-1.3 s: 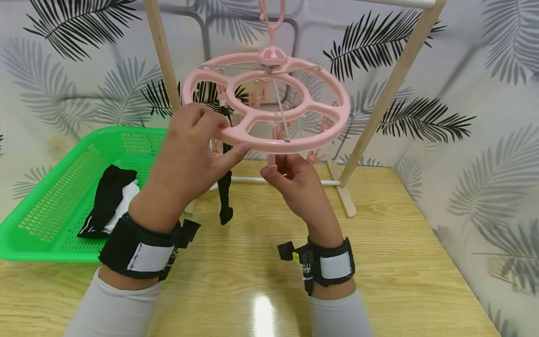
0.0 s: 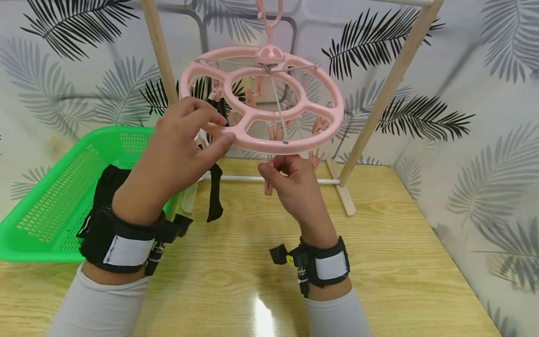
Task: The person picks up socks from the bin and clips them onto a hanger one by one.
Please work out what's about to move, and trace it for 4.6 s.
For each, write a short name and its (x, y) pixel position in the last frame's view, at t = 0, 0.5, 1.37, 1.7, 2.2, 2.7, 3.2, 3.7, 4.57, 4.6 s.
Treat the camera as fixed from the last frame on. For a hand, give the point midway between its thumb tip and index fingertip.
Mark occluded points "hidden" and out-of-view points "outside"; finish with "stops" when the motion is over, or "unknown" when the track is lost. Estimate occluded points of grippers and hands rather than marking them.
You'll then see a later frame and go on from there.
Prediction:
black sock: (108, 184) (108, 184) (120, 185) (119, 185) (124, 168) (182, 175) (227, 200) (242, 216) stops
left hand: (232, 136) (172, 112) (131, 170) (130, 173) (137, 142) (189, 152) (234, 184) (253, 193) (254, 186) (254, 186)

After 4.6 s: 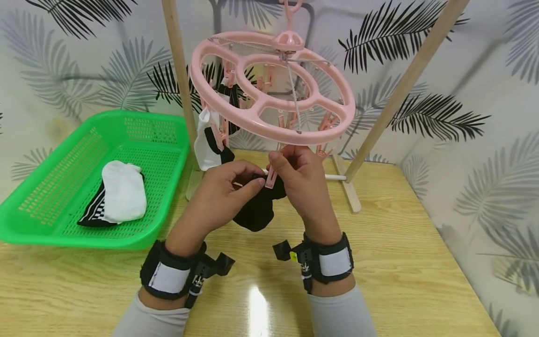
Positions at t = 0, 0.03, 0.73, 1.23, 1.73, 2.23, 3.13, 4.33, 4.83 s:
black sock: (257, 206) (257, 206) (256, 209) (260, 206) (268, 220) (263, 207) (239, 184) stops
left hand: (267, 178) (266, 178) (262, 176) (264, 169) (302, 150) (283, 137) (265, 139) (243, 134) (237, 133)
right hand: (274, 158) (273, 158) (268, 160) (269, 159) (271, 153) (265, 157) (277, 164) (292, 158) (287, 163)

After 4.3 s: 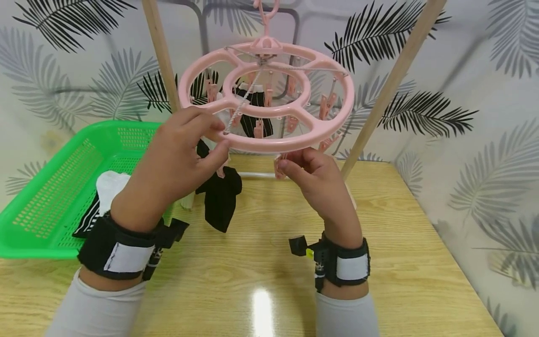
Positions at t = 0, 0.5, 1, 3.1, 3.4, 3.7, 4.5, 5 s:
white sock: (110, 188) (110, 188) (110, 188) (110, 188) (123, 196) (134, 203) (171, 181) (235, 211)

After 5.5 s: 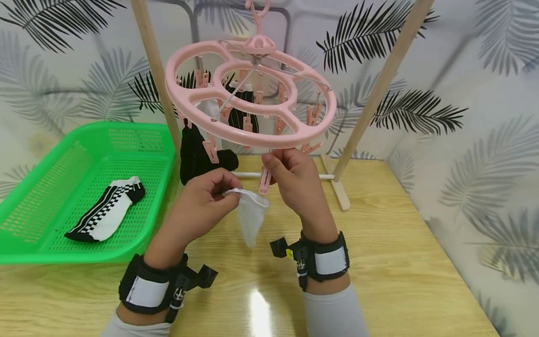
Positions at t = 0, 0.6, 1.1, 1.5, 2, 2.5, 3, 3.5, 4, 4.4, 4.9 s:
white sock: (251, 213) (255, 218) (255, 212) (252, 209) (251, 210) (250, 208) (250, 208) (252, 206) (219, 189) stops
left hand: (243, 191) (252, 187) (250, 183) (246, 181) (243, 180) (242, 146) (232, 140) (232, 146) (220, 144) (214, 142) (200, 138)
right hand: (266, 161) (263, 161) (256, 164) (252, 167) (252, 168) (251, 167) (251, 169) (252, 171) (299, 154) (313, 145) (284, 155)

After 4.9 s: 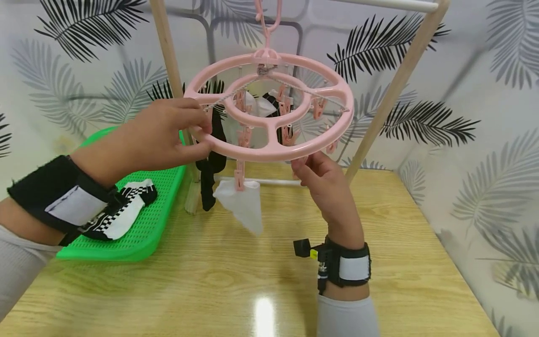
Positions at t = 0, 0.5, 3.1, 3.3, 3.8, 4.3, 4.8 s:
black and white checkered sock: (122, 211) (122, 211) (137, 203) (147, 177) (188, 196) (230, 217) (256, 228)
left hand: (213, 143) (208, 141) (157, 182) (161, 159) (195, 174) (237, 194) (265, 209)
right hand: (293, 162) (288, 170) (279, 170) stops

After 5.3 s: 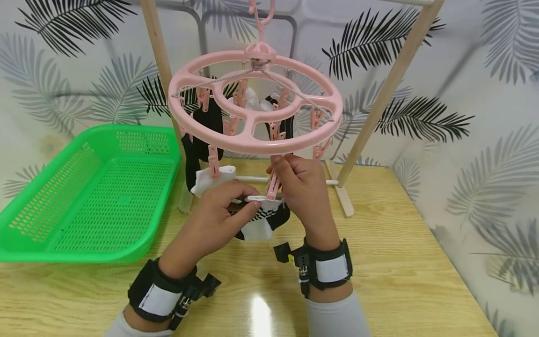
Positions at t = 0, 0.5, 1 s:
left hand: (263, 201) (260, 194) (255, 191)
right hand: (273, 166) (262, 169) (259, 173)

